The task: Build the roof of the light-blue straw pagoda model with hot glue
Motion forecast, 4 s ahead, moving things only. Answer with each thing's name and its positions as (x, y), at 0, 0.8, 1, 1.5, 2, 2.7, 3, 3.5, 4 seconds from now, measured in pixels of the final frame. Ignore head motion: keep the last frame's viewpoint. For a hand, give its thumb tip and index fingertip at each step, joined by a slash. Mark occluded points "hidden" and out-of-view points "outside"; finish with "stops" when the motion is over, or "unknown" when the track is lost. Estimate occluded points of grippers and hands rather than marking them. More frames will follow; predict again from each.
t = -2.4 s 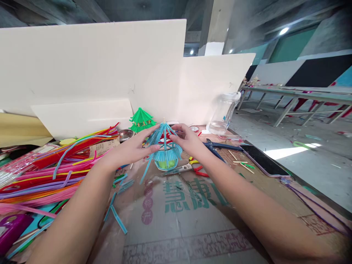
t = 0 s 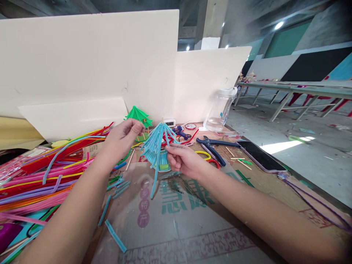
left hand: (142, 124)/(144, 130) (151, 139)/(149, 143) (148, 139)/(149, 145) (134, 130)/(131, 134) (148, 133)/(148, 129) (155, 136)/(156, 128) (157, 138)/(158, 130) stops
right hand: (165, 147)/(170, 154) (166, 148)/(169, 152) (164, 149)/(169, 153) (180, 146)/(176, 150) (200, 148)/(198, 151) (187, 150)/(184, 148) (188, 145)/(187, 146) (175, 150)/(173, 144) (171, 152)/(172, 146)

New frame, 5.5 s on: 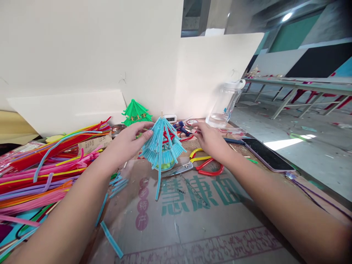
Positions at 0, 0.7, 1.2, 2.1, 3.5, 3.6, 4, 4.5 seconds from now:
left hand: (154, 131)/(156, 124) (158, 139)/(154, 123) (160, 146)/(159, 126) (161, 149)/(159, 125) (166, 147)/(160, 127) (166, 148)/(159, 126) (164, 147)/(160, 127) (168, 139)/(160, 129)
right hand: (195, 132)/(191, 125) (170, 153)/(166, 146) (170, 156)/(163, 152) (169, 160)/(166, 159) (165, 161)/(164, 164) stops

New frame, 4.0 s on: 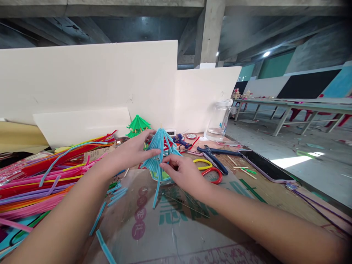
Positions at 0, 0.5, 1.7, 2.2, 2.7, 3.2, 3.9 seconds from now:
light-blue pagoda model: (161, 155) (161, 155) (160, 155) (156, 160) (150, 175) (150, 180) (152, 179)
small metal snips: hidden hidden hidden (180, 140) (172, 150) (172, 153) (171, 157)
left hand: (161, 150)/(159, 135) (165, 144)/(159, 137) (162, 148)/(162, 136) (157, 137)/(160, 137) (154, 139)/(160, 137) (161, 145)/(169, 143) (162, 147)/(171, 144)
right hand: (161, 164)/(162, 168) (161, 165)/(161, 168) (193, 140)/(191, 142) (187, 140)/(178, 132) (182, 150)/(171, 146) (182, 151)/(171, 148) (181, 156)/(172, 153)

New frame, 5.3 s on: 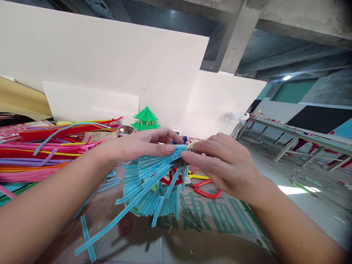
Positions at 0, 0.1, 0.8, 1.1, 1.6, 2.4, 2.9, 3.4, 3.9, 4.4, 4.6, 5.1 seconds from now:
right hand: (195, 163)/(184, 156) (195, 163)/(185, 156) (190, 166)/(180, 160) (191, 166)/(181, 157) (191, 170)/(185, 159) (190, 170)/(183, 162) stops

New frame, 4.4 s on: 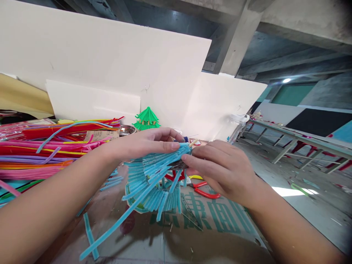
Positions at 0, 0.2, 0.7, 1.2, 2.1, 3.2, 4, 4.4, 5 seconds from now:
small metal snips: (180, 164) (180, 166) (180, 166) (179, 167) (177, 168) (182, 164) (179, 165) (179, 165) (187, 157)
right hand: (190, 170)/(184, 161) (192, 169)/(185, 162) (191, 170)/(185, 163) (190, 170)/(184, 164) (187, 172)/(182, 166) (191, 170)/(187, 161) (188, 170)/(183, 163) (190, 172)/(185, 163) (197, 164)/(191, 155)

